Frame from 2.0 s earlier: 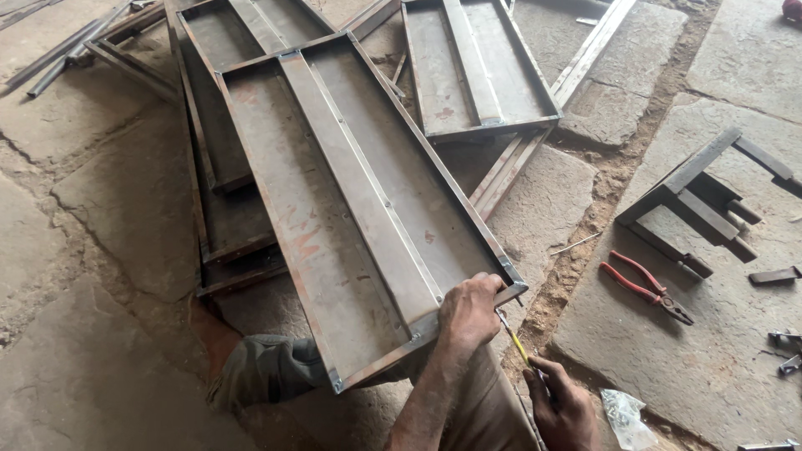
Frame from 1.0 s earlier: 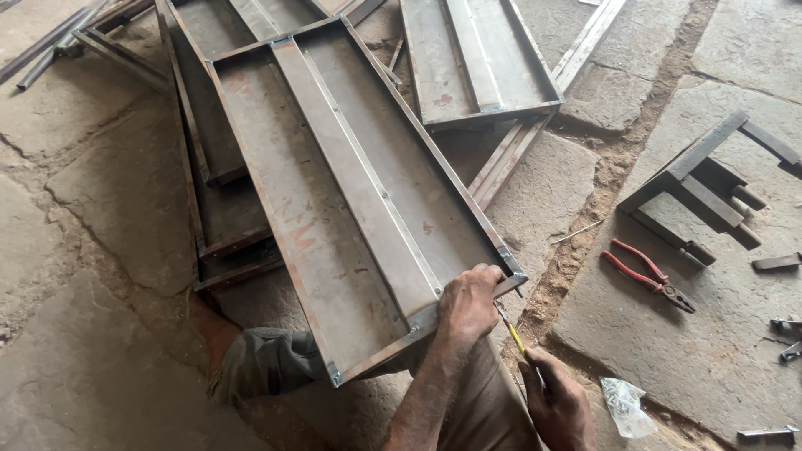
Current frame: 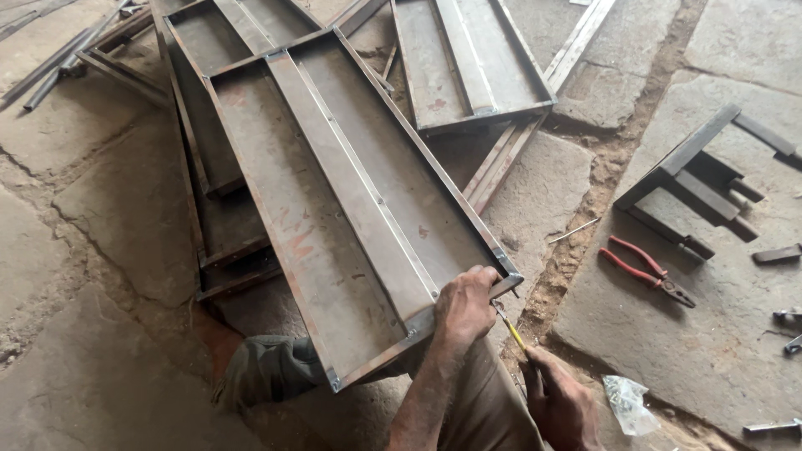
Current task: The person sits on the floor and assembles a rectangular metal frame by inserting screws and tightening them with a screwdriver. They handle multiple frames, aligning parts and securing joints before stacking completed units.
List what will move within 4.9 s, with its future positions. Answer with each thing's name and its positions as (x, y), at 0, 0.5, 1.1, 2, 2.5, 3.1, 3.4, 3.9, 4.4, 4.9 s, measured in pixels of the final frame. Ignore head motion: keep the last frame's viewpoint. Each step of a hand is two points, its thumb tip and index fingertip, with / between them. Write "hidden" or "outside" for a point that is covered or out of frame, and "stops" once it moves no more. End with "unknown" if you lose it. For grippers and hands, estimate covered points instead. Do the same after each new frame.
rectangular metal frame with red markings: (356, 203) (388, 239) (389, 216) (346, 191) (356, 215) (306, 179) (333, 190) (340, 194) (375, 214) (382, 200)
yellow and purple screwdriver: (526, 351) (524, 323) (528, 343) (554, 407) stops
left hand: (480, 306)/(490, 292) (482, 286)/(486, 273) (473, 290)/(484, 274) (499, 316)/(475, 292) (405, 372)/(391, 360) (369, 363)/(392, 344) (360, 366)/(392, 348) (363, 359)/(391, 340) (394, 366)/(393, 354) (398, 381)/(414, 387)
right hand: (525, 366)/(531, 350) (521, 353)/(527, 333) (537, 346)/(519, 349) (631, 307)/(575, 274) outside/(643, 39) (425, 349)/(424, 327) (422, 365)/(419, 349) (459, 305)/(465, 272) (482, 350)/(493, 333) (472, 368)/(492, 349)

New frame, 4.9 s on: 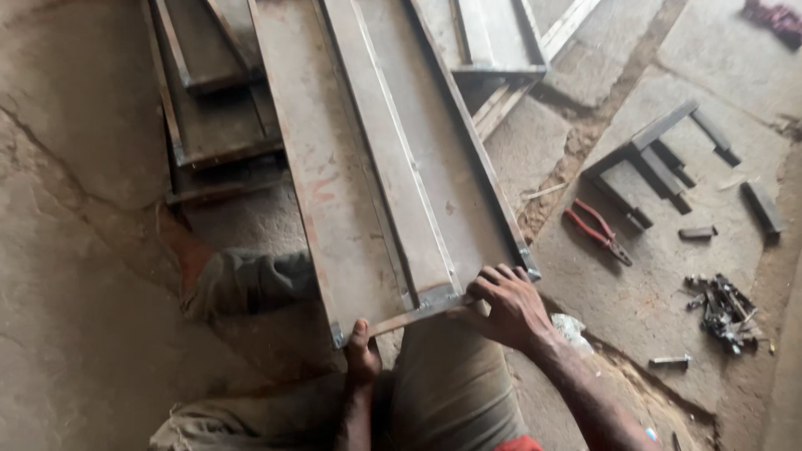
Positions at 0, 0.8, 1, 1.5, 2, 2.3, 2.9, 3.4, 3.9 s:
rectangular metal frame with red markings: (382, 138) (440, 87) (483, 35) (509, 25) (536, 14) (556, 5) stops
rectangular metal frame with center rib: (219, 35) (219, 35) (219, 35) (221, 42) (222, 47) (349, 76) (393, 241) (427, 270) hidden
left hand: (358, 323)/(373, 329) (361, 227)/(393, 234) (389, 220)/(385, 212) (335, 109)/(318, 98) (317, 57)/(295, 41) (376, 170)/(351, 163) (430, 312)/(398, 294) (413, 357)/(377, 324) unknown
right hand: (456, 319)/(475, 302) (477, 234)/(481, 219) (529, 120)/(535, 114) (499, 263)/(500, 251) (470, 279)/(497, 247) (474, 292)/(499, 259) (541, 335)/(545, 329) (538, 366)/(549, 340) (721, 313)/(730, 303)

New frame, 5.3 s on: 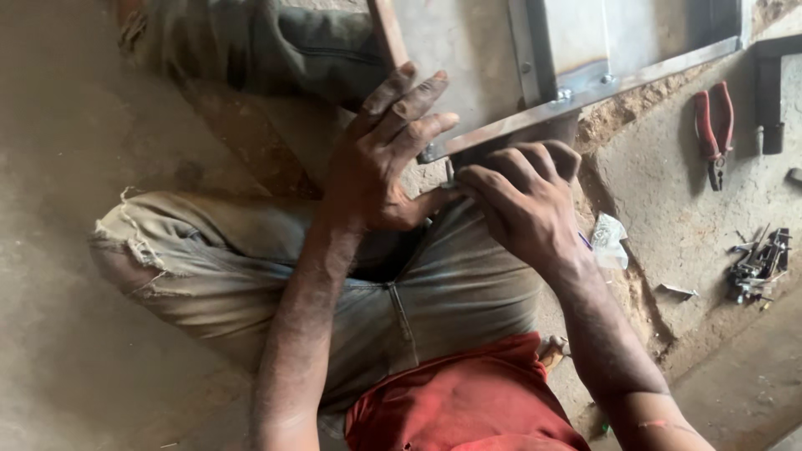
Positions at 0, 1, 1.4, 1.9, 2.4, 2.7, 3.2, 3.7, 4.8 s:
rectangular metal frame with center rib: (558, 44) (551, 43) outside outside outside outside outside outside outside
small metal bracket with pin: (452, 179) (453, 168) (478, 158) (433, 162) hidden hidden hidden (450, 165) (445, 177)
left hand: (462, 182)/(449, 122) (455, 172)/(436, 137) (457, 172)/(440, 136) (446, 176)/(439, 130) (450, 168)/(434, 118) (442, 163)/(433, 128) (437, 148)/(434, 135) (431, 148)/(437, 136) (443, 158)/(433, 134)
right hand: (481, 196)/(469, 171) (468, 176)/(486, 132) (509, 167)/(506, 139) (450, 172)/(457, 154) (439, 135)/(446, 134) (436, 192)/(435, 182) (449, 207)/(456, 197) (468, 162)/(505, 139) (461, 173)/(489, 178)

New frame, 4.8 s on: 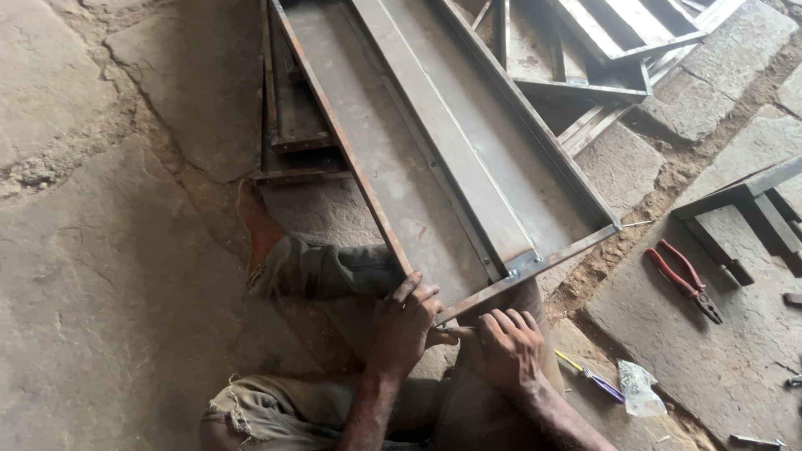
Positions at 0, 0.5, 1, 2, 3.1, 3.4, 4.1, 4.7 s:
rectangular metal frame with center rib: (439, 132) (438, 134) (442, 133) (489, 245) (463, 258) (466, 259) (509, 249) (516, 261)
metal T-handle tool: hidden hidden hidden hidden hidden hidden (561, 366) (612, 383)
small metal bracket with pin: (451, 331) (450, 322) (449, 322) (492, 278) (427, 296) (454, 318) (510, 315) (521, 307)
left hand: (445, 318)/(436, 303) (460, 332)/(439, 302) (456, 341)/(443, 308) (466, 329)/(440, 279) (461, 324)/(448, 310) (461, 315)/(458, 308) (520, 318)/(524, 286) (530, 321)/(540, 291)
right hand: (462, 327)/(484, 327) (459, 323)/(487, 301) (477, 331)/(480, 310) (528, 275)/(514, 269) (507, 281)/(493, 278) (599, 315)/(598, 313) (569, 410)/(568, 389) (629, 399)/(619, 393)

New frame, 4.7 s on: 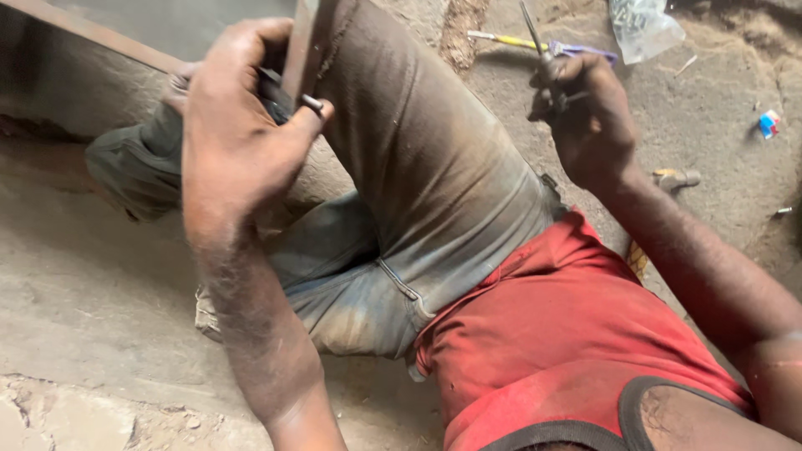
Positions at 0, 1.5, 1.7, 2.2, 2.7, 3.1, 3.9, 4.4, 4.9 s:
rectangular metal frame with center rib: (188, 25) outside outside outside outside outside outside outside outside
metal T-handle tool: (549, 69) (413, 46) (414, 47) (418, 42) (445, 38) (394, 53) (424, 45) (423, 46) (414, 46)
small metal bracket with pin: (286, 100) (321, 83) (322, 86) hidden hidden hidden hidden hidden hidden
left hand: (325, 105)/(297, 40) (314, 88)/(299, 9) (336, 84)/(309, 11) (336, 52)/(329, 13) (333, 37)/(334, 1) (340, 43)/outside (326, 38)/(315, 6) (319, 54)/(314, 12) (318, 50)/(313, 15)
right hand: (578, 81)/(563, 79) (398, 75)/(380, 33) (411, 60)/(410, 5) (416, 36)/(420, 8) (472, 30)/(451, 32) (411, 104)/(421, 29) (443, 22)/(427, 19) (439, 26)/(433, 5) (426, 9)/(409, 5)

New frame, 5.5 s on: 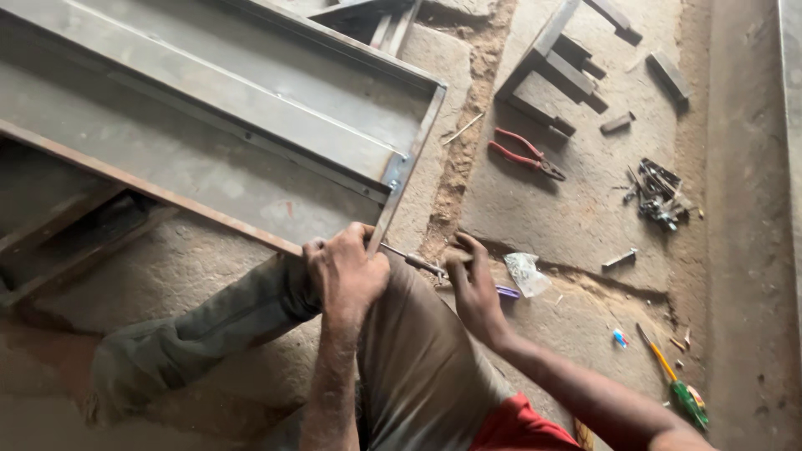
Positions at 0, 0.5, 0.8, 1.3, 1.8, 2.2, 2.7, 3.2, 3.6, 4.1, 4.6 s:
rectangular metal frame with center rib: (219, 94) (218, 110) (314, 181) (316, 190) (317, 188) (311, 189) (312, 188) (299, 157) (277, 131) (213, 96) (202, 97)
metal T-handle tool: (424, 264) (421, 266) (423, 252) (426, 252) (426, 254) (419, 256) (414, 259) (418, 252) (417, 252) (391, 241) (429, 246)
left hand: (376, 250)/(372, 231) (376, 248)/(374, 230) (371, 241)/(368, 216) (378, 252)/(378, 226) (383, 252)/(381, 230) (380, 253)/(379, 231) (382, 253)/(376, 228) (381, 245)/(378, 225) (381, 243)/(380, 222) (384, 247)/(380, 225) (392, 243)/(385, 219)
right hand: (451, 262)/(451, 241) (437, 262)/(443, 233) (443, 240)/(427, 241) (445, 242)/(435, 240) (445, 237)/(425, 245) (439, 247)/(425, 246) (436, 252)/(433, 233) (444, 238)/(430, 238) (435, 235)/(430, 222) (423, 276)/(398, 249) (413, 246)/(408, 240)

